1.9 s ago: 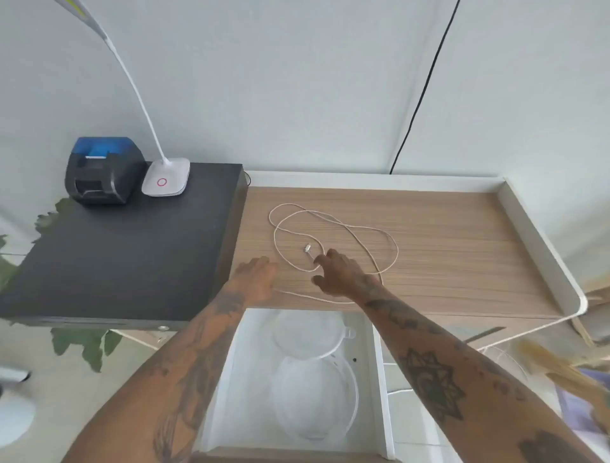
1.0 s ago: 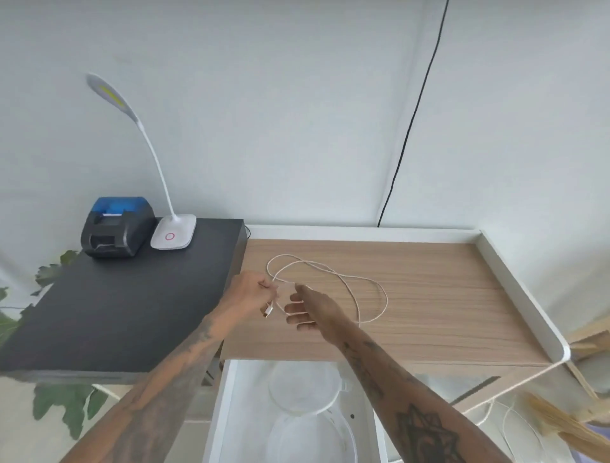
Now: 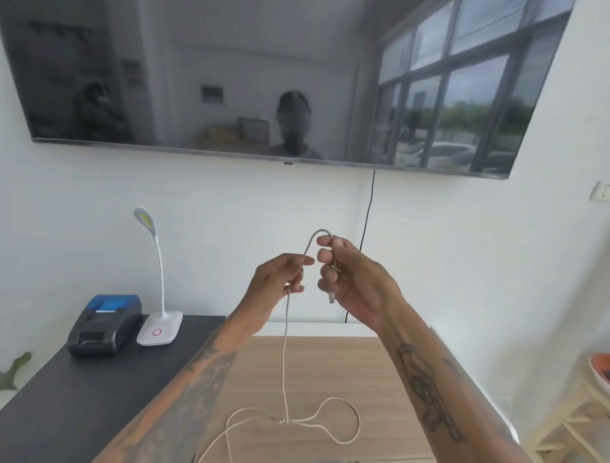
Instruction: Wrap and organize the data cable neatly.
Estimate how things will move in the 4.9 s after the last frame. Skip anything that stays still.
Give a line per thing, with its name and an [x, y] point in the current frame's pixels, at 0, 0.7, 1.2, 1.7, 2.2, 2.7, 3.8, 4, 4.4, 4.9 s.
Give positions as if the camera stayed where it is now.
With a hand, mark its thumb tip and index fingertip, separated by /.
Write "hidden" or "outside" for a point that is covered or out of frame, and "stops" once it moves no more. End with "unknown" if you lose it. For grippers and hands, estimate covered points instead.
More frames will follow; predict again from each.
white data cable: [288, 334] [330, 279] [348, 261] [319, 283] [349, 241] [331, 284] [329, 278] [340, 261] [326, 295] [336, 274]
left hand: [300, 260]/[311, 266] [320, 252]/[313, 256] [349, 317]/[350, 330] [314, 233]/[308, 238] [363, 330]/[357, 336] [320, 243]/[324, 249] [318, 252]/[321, 254] [348, 325]/[355, 329] [322, 251]/[316, 254] [338, 306]/[342, 323]
right hand: [332, 242]/[318, 242] [336, 258]/[324, 280] [359, 216]/[346, 204] [324, 264]/[306, 289] [349, 225]/[331, 210] [335, 256]/[303, 267] [331, 260]/[303, 264] [345, 240]/[318, 238] [333, 259]/[299, 286] [342, 247]/[309, 258]

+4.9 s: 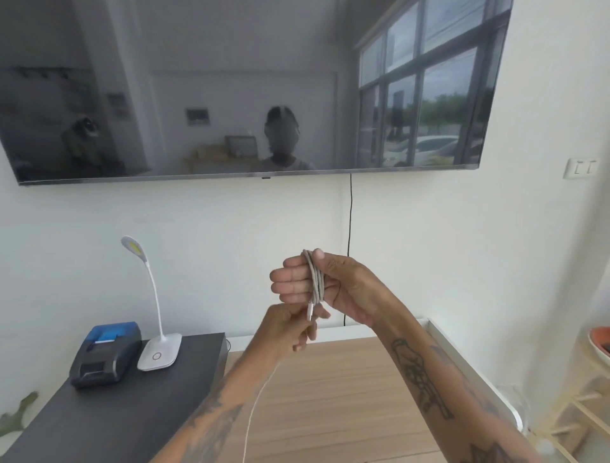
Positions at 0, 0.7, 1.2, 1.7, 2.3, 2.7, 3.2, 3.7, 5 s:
white data cable: [315, 279] [313, 295] [318, 295] [320, 299] [313, 326] [317, 308] [314, 351] [306, 321] [304, 362]
left hand: [318, 309]/[322, 325] [300, 255]/[300, 259] [306, 327]/[300, 342] [304, 273]/[308, 280] [295, 298]/[294, 301] [297, 300]/[308, 308] [287, 322]/[291, 326] [306, 336]/[315, 360] [285, 323]/[290, 327]
right hand: [309, 252]/[280, 267] [319, 254]/[279, 288] [307, 279]/[293, 290] [312, 266]/[289, 292] [301, 287]/[282, 335] [306, 274]/[281, 305] [299, 312]/[285, 364] [294, 290]/[274, 322] [284, 345]/[291, 370]

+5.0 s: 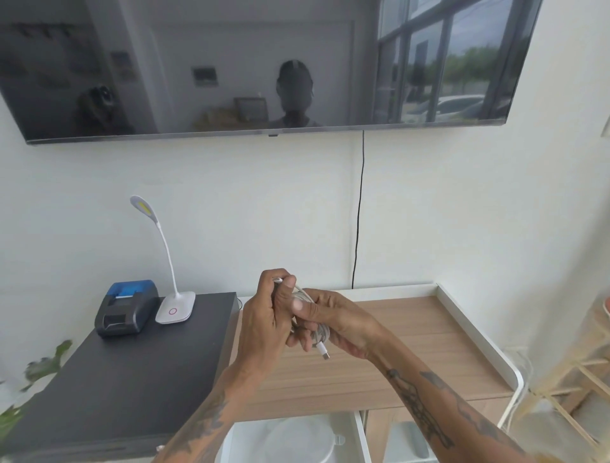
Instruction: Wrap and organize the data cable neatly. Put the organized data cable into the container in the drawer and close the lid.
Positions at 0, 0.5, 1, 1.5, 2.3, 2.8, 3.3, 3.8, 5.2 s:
white data cable: [308, 315] [297, 306] [296, 308] [291, 317] [292, 328] [289, 324] [287, 326] [277, 330] outside
left hand: [290, 278]/[294, 282] [269, 269]/[272, 271] [269, 278]/[258, 274] [301, 317]/[301, 318] [265, 308]/[283, 311] [251, 302]/[267, 310] [255, 308]/[262, 311] [274, 323]/[279, 316] outside
right hand: [288, 299]/[295, 321] [303, 298]/[301, 295] [305, 286]/[302, 290] [318, 302]/[299, 298] [300, 300]/[303, 320] [294, 310]/[295, 317] [292, 305]/[292, 314] [278, 308]/[281, 322] outside

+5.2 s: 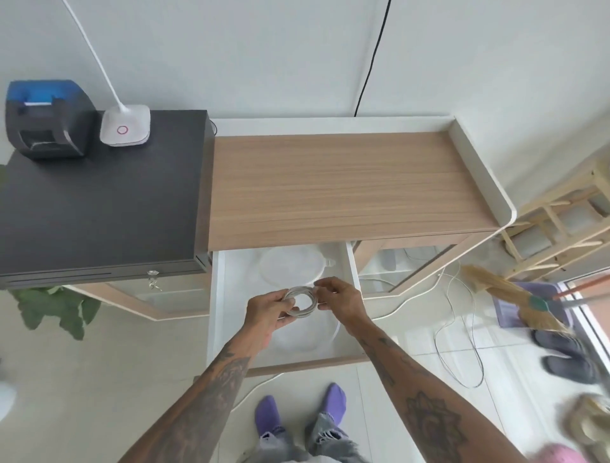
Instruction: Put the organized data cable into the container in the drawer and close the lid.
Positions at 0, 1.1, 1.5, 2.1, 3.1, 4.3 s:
white data cable: [300, 302] [308, 292] stops
round translucent plastic lid: [292, 264] [292, 264] [296, 265] [305, 296] [303, 305] [297, 303]
round clear plastic container: [303, 323] [303, 323] [308, 303] [308, 301] [306, 303] [300, 303]
left hand: [295, 305]/[297, 296] [286, 307]/[295, 304] [267, 318]/[266, 312] [266, 310]/[268, 308] [280, 318]/[263, 304] [275, 307]/[258, 300]
right hand: [315, 291]/[315, 290] [335, 275]/[334, 271] [323, 272]/[324, 268] [340, 305]/[342, 292] [334, 309]/[338, 299] [325, 300]/[332, 295]

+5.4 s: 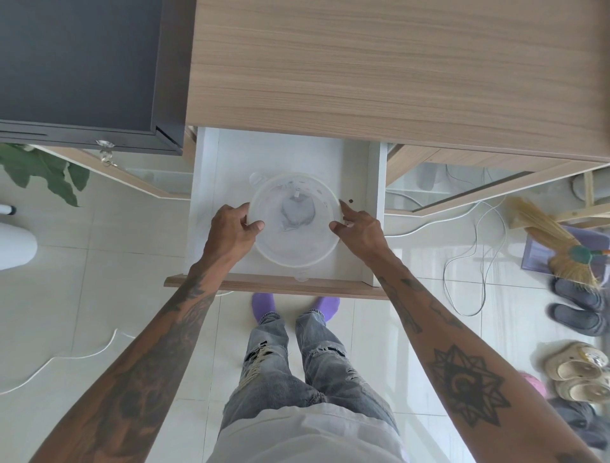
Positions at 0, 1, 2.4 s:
left hand: [261, 222]/[252, 226] [266, 225]/[265, 187] [297, 270]/[303, 214]
right hand: [333, 221]/[340, 200] [333, 225]/[323, 183] [344, 219]/[319, 210]

